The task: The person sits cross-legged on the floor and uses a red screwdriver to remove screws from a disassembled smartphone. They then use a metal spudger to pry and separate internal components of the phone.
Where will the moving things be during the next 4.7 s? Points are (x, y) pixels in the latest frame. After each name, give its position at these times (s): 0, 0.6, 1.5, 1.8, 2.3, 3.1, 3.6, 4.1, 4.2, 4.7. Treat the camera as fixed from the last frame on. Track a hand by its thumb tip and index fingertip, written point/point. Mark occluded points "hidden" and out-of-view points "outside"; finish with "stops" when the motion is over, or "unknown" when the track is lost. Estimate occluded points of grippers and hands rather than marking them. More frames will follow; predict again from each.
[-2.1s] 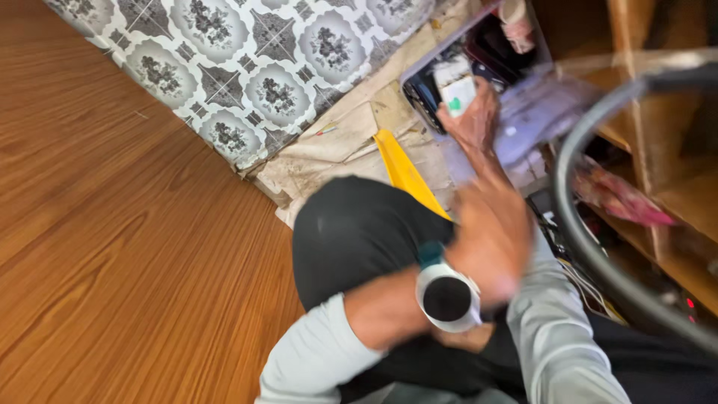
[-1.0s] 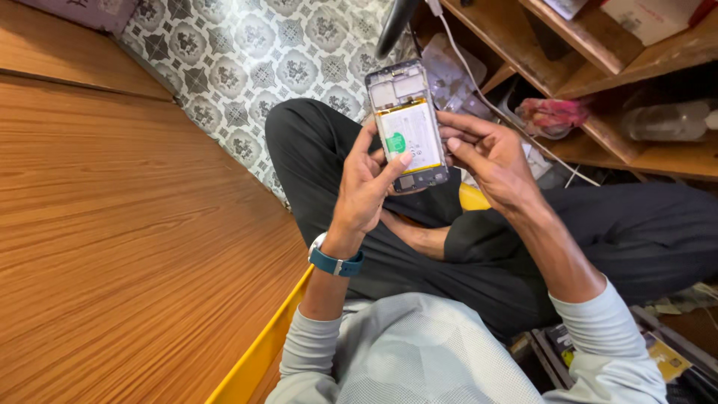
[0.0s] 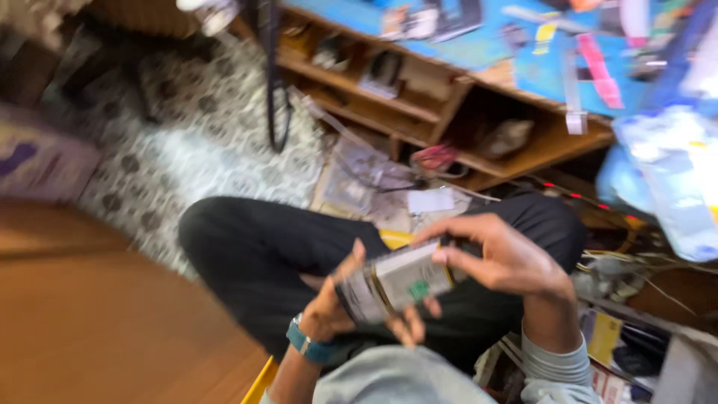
opened smartphone with exposed battery: (399, 279) (395, 231) (397, 230) (400, 235) (393, 242) (372, 253) stops
red screwdriver: hidden hidden (640, 49) (661, 40) (544, 115) (423, 192) (387, 207) (382, 212) (381, 213) (387, 206)
left hand: (350, 242)/(424, 266) (364, 214)/(427, 213) (372, 211)/(425, 207) (374, 217)/(427, 214) (364, 218)/(410, 208) (348, 227)/(383, 216) (351, 227)/(387, 221) (352, 229)/(390, 227) (350, 230)/(389, 229) (351, 230)/(389, 223)
right hand: (434, 255)/(417, 238) (635, 85)/(636, 65) (639, 61)/(641, 28) (656, 54)/(665, 12) (561, 114)/(610, 67) (409, 201)/(454, 179) (389, 210)/(400, 199) (384, 214)/(385, 202) (380, 218)/(383, 204) (389, 211)/(397, 200)

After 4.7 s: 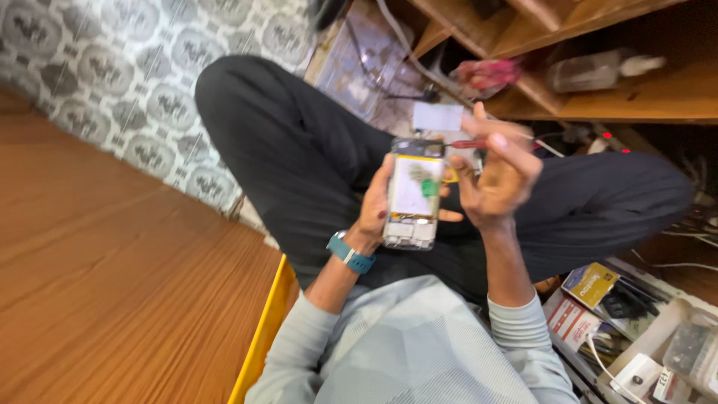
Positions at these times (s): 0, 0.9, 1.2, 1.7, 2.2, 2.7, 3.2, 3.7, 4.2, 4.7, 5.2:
opened smartphone with exposed battery: (414, 194) (420, 192) (421, 192) (422, 192) (423, 193) (414, 196) (417, 196) (420, 193) (420, 193) (419, 193) (396, 198)
red screwdriver: (477, 144) (477, 144) (482, 145) (514, 134) (479, 150) (449, 142) (464, 146) (483, 151) (502, 157) (490, 157) (453, 166)
left hand: (389, 155)/(442, 156) (392, 152)/(442, 144) (394, 153)/(445, 143) (396, 155)/(442, 151) (394, 156)/(440, 155) (388, 163)/(430, 158) (394, 155)/(446, 139) (394, 152)/(434, 127) (396, 153)/(434, 130) (395, 156)/(437, 142) (374, 162)/(413, 160)
right hand: (471, 148)/(501, 141) (477, 143)/(509, 136) (476, 144)/(515, 131) (488, 138)/(573, 128) (460, 153)/(469, 143) (449, 149)/(457, 145) outside unknown

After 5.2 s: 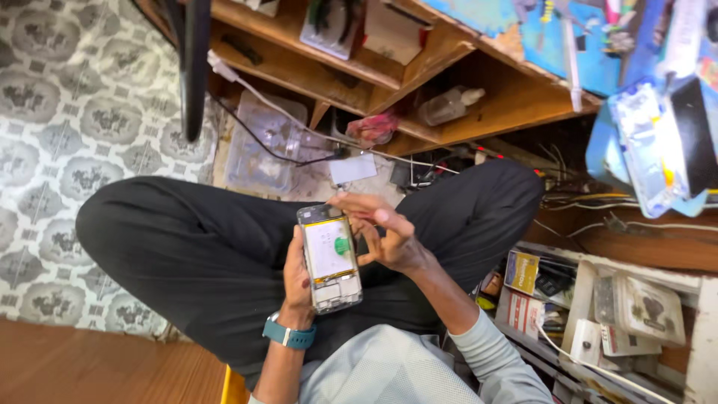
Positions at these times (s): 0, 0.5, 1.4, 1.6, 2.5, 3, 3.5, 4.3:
opened smartphone with exposed battery: (329, 258) (323, 256) (345, 246) (343, 245) (347, 245) (336, 250) (343, 250) (350, 252)
red screwdriver: (361, 215) (353, 208) (374, 198) (378, 191) (370, 203) hidden hidden (376, 196)
left hand: (297, 232)/(332, 218) (288, 229)/(325, 211) (307, 215)/(346, 190) (306, 215)/(343, 187) (310, 221)/(345, 203) (299, 217)/(336, 187) (307, 223)/(336, 188) (323, 221)/(335, 189)
right hand: (359, 218)/(374, 211) (350, 216)/(360, 200) (377, 197)/(388, 184) (370, 194)/(396, 171) (358, 206)/(364, 200) (559, 97)/(563, 91) (501, 156)/(552, 135) (365, 204)/(398, 181)

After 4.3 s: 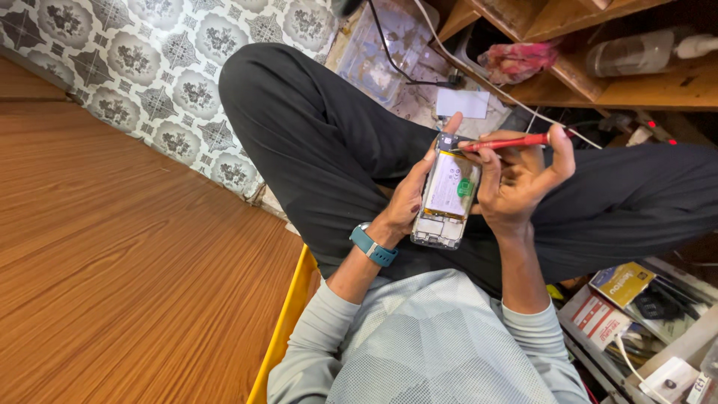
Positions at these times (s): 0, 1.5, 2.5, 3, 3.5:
red screwdriver: (505, 143) (470, 151) (487, 134) (535, 125) (442, 156)
left hand: (432, 150)/(455, 119) (432, 151)/(454, 123) (432, 149)/(454, 116) (430, 148)/(455, 117) (423, 156)/(452, 150)
right hand: (486, 147)/(545, 133) (472, 153)/(492, 141) (470, 147)/(526, 119) (497, 144)/(562, 105) (453, 156)/(452, 146)

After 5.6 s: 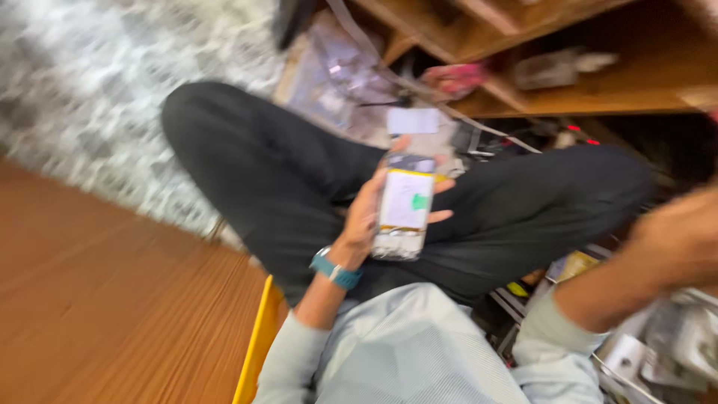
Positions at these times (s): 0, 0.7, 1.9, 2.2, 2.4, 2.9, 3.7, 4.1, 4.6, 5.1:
red screwdriver: hidden (451, 149) (415, 168) (402, 159) (410, 157) (412, 144) (431, 135) (448, 137) (384, 163) (388, 174)
left hand: (382, 170)/(405, 135) (393, 171)/(406, 136) (385, 172)/(402, 147) (387, 170)/(403, 141) (390, 170)/(406, 138) (391, 166)/(408, 136) (390, 168)/(403, 134) (388, 169)/(402, 134) (376, 170)/(398, 149) (382, 171)/(401, 146)
right hand: (635, 140)/outside (436, 155)/(493, 139) (410, 165)/(431, 162) (401, 166)/(412, 154) (412, 150)/(424, 139) (418, 148)/(434, 131) (413, 149)/(466, 117) (426, 156)/(447, 127) (394, 162)/(396, 152) (400, 160)/(407, 151)

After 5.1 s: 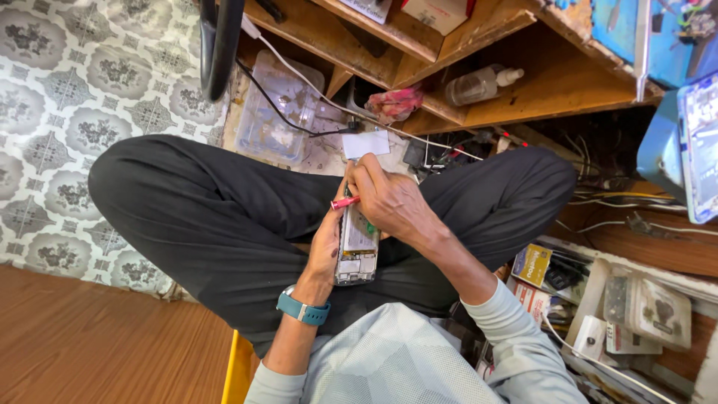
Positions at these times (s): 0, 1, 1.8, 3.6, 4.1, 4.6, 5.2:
opened smartphone with exposed battery: (358, 232) (359, 225) (363, 225) (357, 228) (363, 229) (364, 227) (370, 220)
red screwdriver: (346, 202) hidden (428, 164) (397, 298) stops
metal spudger: (643, 45) (643, 45) (643, 45) (643, 45) hidden hidden (430, 195)
left hand: (339, 199)/(354, 173) (329, 194)/(360, 166) (334, 194)/(360, 165) (344, 198)/(347, 176) (355, 200)/(358, 180) stops
right hand: (355, 186)/(360, 178) (542, 141)/(625, 131) (419, 171)/(466, 155) (431, 284)/(428, 280) unknown

